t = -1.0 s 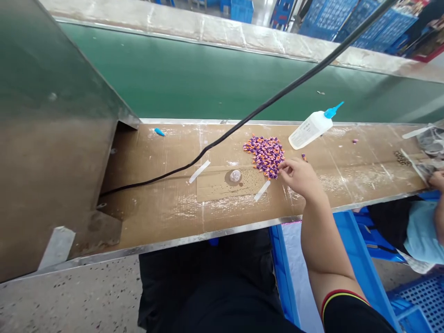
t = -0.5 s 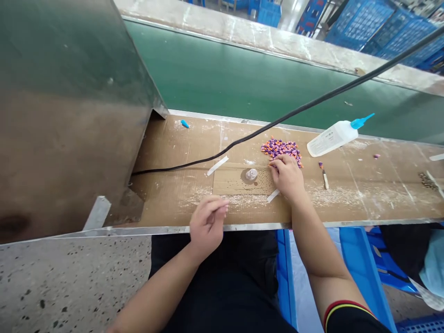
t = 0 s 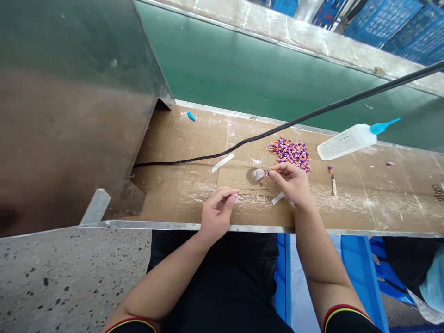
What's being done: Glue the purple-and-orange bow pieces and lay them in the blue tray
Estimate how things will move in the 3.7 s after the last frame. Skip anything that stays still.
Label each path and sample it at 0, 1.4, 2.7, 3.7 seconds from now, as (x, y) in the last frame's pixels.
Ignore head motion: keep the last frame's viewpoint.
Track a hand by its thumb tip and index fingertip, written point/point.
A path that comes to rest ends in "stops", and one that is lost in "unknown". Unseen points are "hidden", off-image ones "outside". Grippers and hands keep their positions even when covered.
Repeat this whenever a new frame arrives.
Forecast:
purple-and-orange bow piece: (269, 173) (259, 172) (245, 197) (245, 199)
right hand: (268, 171)/(268, 171) (264, 170)/(258, 174) (248, 199)/(247, 196) (244, 202)/(243, 199)

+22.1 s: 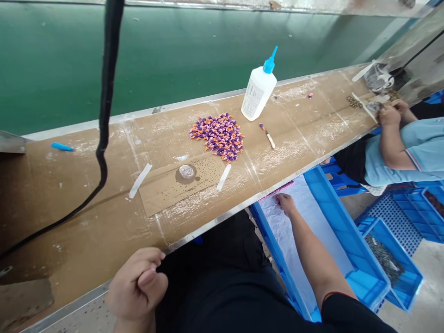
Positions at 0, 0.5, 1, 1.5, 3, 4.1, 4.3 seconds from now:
small pink piece: hidden hidden hidden hidden (166, 225) (153, 176) (154, 179)
purple-and-orange bow piece: hidden hidden hidden hidden hidden (186, 142) (184, 152)
left hand: (151, 263)/(152, 271) (179, 227)/(184, 237) (180, 228)/(186, 237) (182, 227)/(187, 236) (162, 227)/(171, 223) (154, 177)/(162, 174) (156, 177)/(162, 179)
right hand: (271, 194)/(271, 194) (277, 189)/(279, 190) (276, 192)/(280, 192) (276, 192)/(279, 191) (274, 156)/(273, 150) (179, 140)/(189, 143) (182, 153)/(188, 156)

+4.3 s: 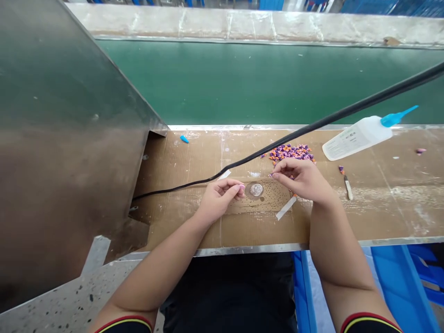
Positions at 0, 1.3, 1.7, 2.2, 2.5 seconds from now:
purple-and-orange bow piece: (272, 175) (259, 190) (255, 190) stops
right hand: (271, 176)/(273, 178) (261, 190)/(259, 193) (261, 190)/(253, 195) (260, 189)/(252, 192) (255, 188)/(251, 187)

